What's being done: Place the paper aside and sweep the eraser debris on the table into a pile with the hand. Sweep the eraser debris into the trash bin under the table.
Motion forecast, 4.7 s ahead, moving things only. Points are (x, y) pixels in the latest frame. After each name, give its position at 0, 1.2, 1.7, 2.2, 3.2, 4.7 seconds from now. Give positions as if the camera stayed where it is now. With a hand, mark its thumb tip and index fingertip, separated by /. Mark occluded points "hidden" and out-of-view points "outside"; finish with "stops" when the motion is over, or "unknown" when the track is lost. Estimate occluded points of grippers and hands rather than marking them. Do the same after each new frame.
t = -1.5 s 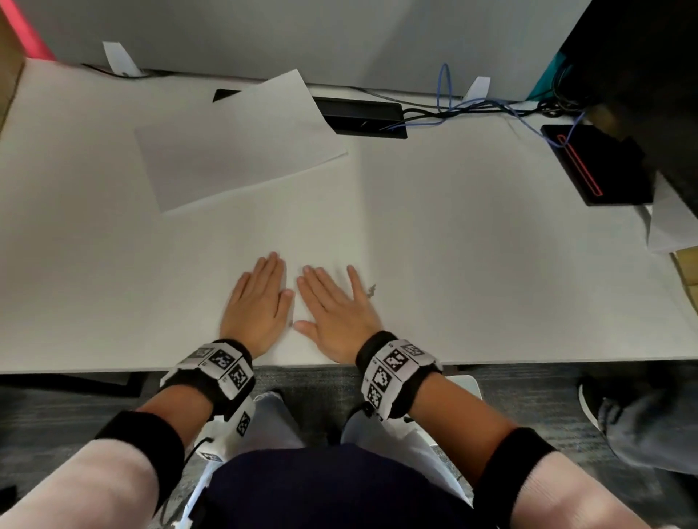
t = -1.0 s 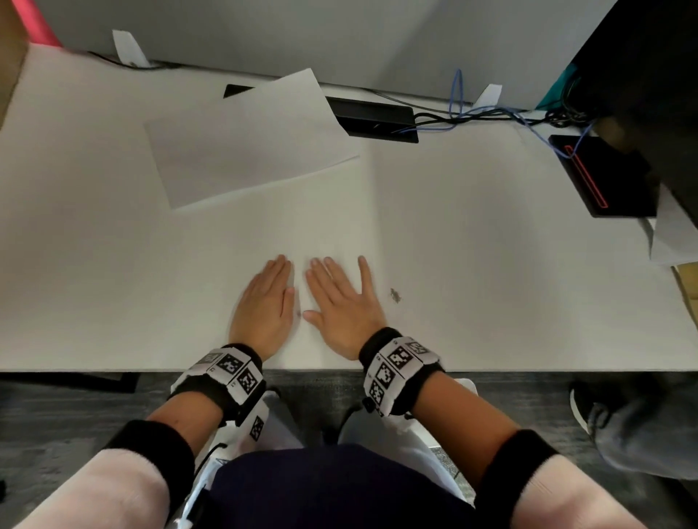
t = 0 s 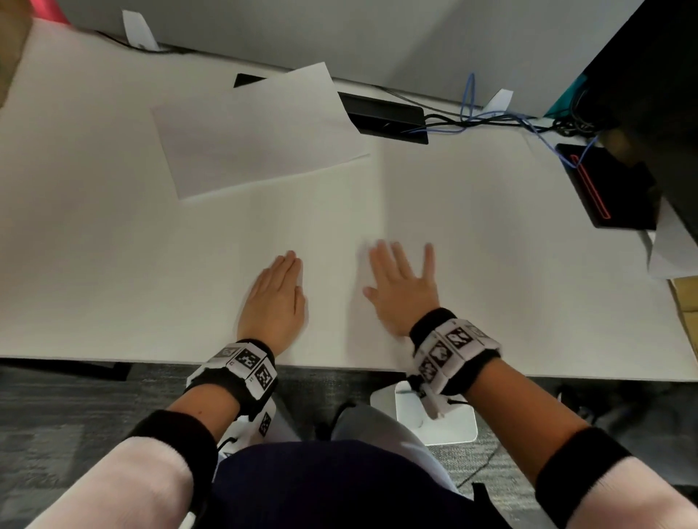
left hand: (297, 288)/(297, 258) (491, 308)/(465, 280) (439, 296)/(417, 264) (427, 261)/(415, 240) (445, 282)/(423, 254) (468, 409)/(465, 389)
right hand: (367, 283)/(372, 247) (515, 303)/(506, 282) (518, 303)/(505, 282) (496, 243)/(491, 230) (494, 252)/(467, 249) (517, 416)/(510, 406)

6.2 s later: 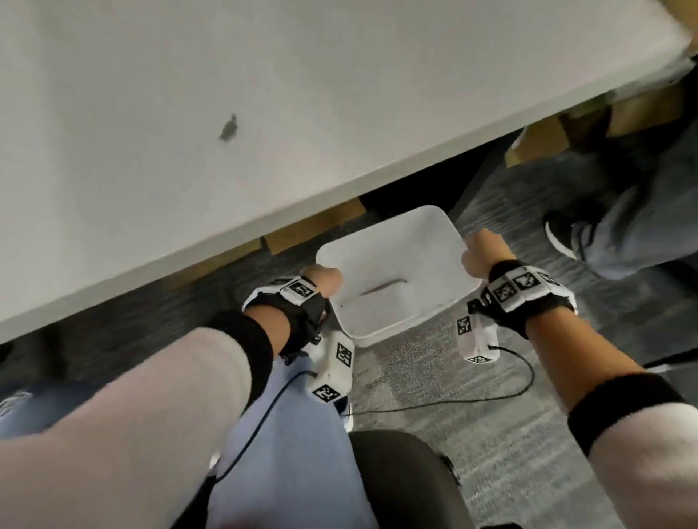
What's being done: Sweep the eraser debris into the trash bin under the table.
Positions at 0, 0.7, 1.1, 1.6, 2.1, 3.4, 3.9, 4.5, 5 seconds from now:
white plastic trash bin: (395, 275) (343, 287) (331, 291) (326, 293) (323, 296) (323, 296) (324, 293) (309, 294) (326, 289)
left hand: (339, 283)/(328, 284) (250, 306)/(247, 307) (169, 68)/(184, 73) (257, 138)/(264, 122) (231, 147)/(244, 133) (253, 170)/(304, 181) (255, 193)/(306, 221) (107, 176)/(70, 164) (222, 177)/(213, 150)
right hand: (468, 255)/(468, 251) (457, 211)/(445, 210) (435, 196)/(426, 217) (426, 193)/(423, 216) (427, 193)/(425, 219) (424, 193)/(423, 221) (426, 194)/(428, 223) (416, 193)/(415, 226) (420, 197)/(417, 218)

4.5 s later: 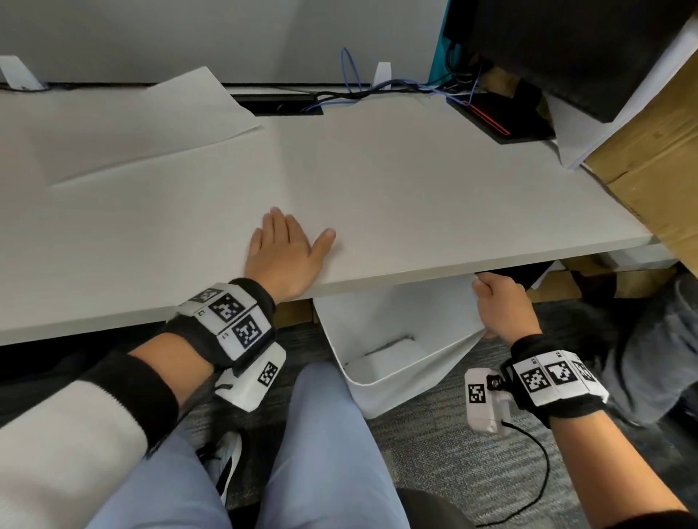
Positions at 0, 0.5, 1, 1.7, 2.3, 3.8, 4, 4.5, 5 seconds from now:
white plastic trash bin: (399, 338) (408, 339) (411, 344) (401, 338) (412, 338) (426, 340) (413, 336) (416, 339) (426, 352)
left hand: (327, 233)/(288, 224) (394, 245)/(374, 233) (429, 290)/(418, 283) (324, 197)/(276, 196) (459, 248)/(449, 265) (437, 224)/(440, 247) (344, 222)/(307, 218) (398, 250)/(410, 253) (464, 305)/(467, 325)
right hand: (484, 284)/(485, 302) (487, 287)/(481, 301) (486, 287)/(481, 299) (486, 287)/(478, 301) (482, 285)/(476, 298) (508, 296)/(505, 313) (506, 294)/(504, 309) (500, 291)/(497, 308) (501, 305)/(495, 317)

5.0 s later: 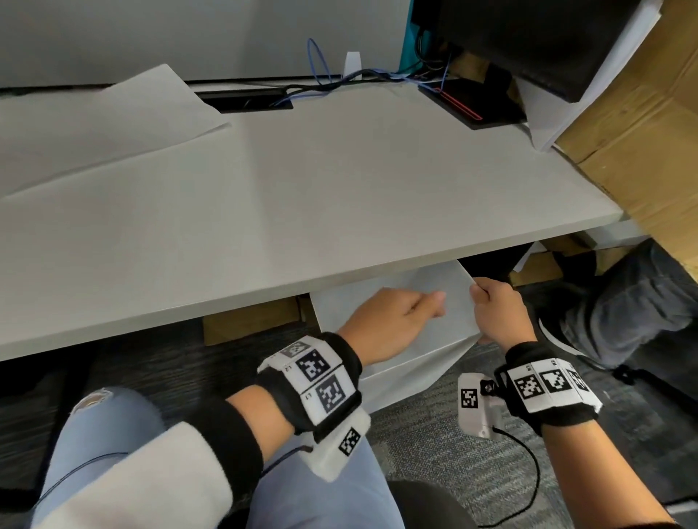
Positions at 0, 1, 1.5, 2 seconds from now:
white plastic trash bin: (409, 344) (404, 346) (401, 376) (400, 378)
left hand: (439, 294)/(445, 314) (359, 354)/(344, 346) unknown
right hand: (480, 291)/(475, 303) (459, 341)/(452, 336) (448, 368)/(447, 364) (445, 371)/(442, 364)

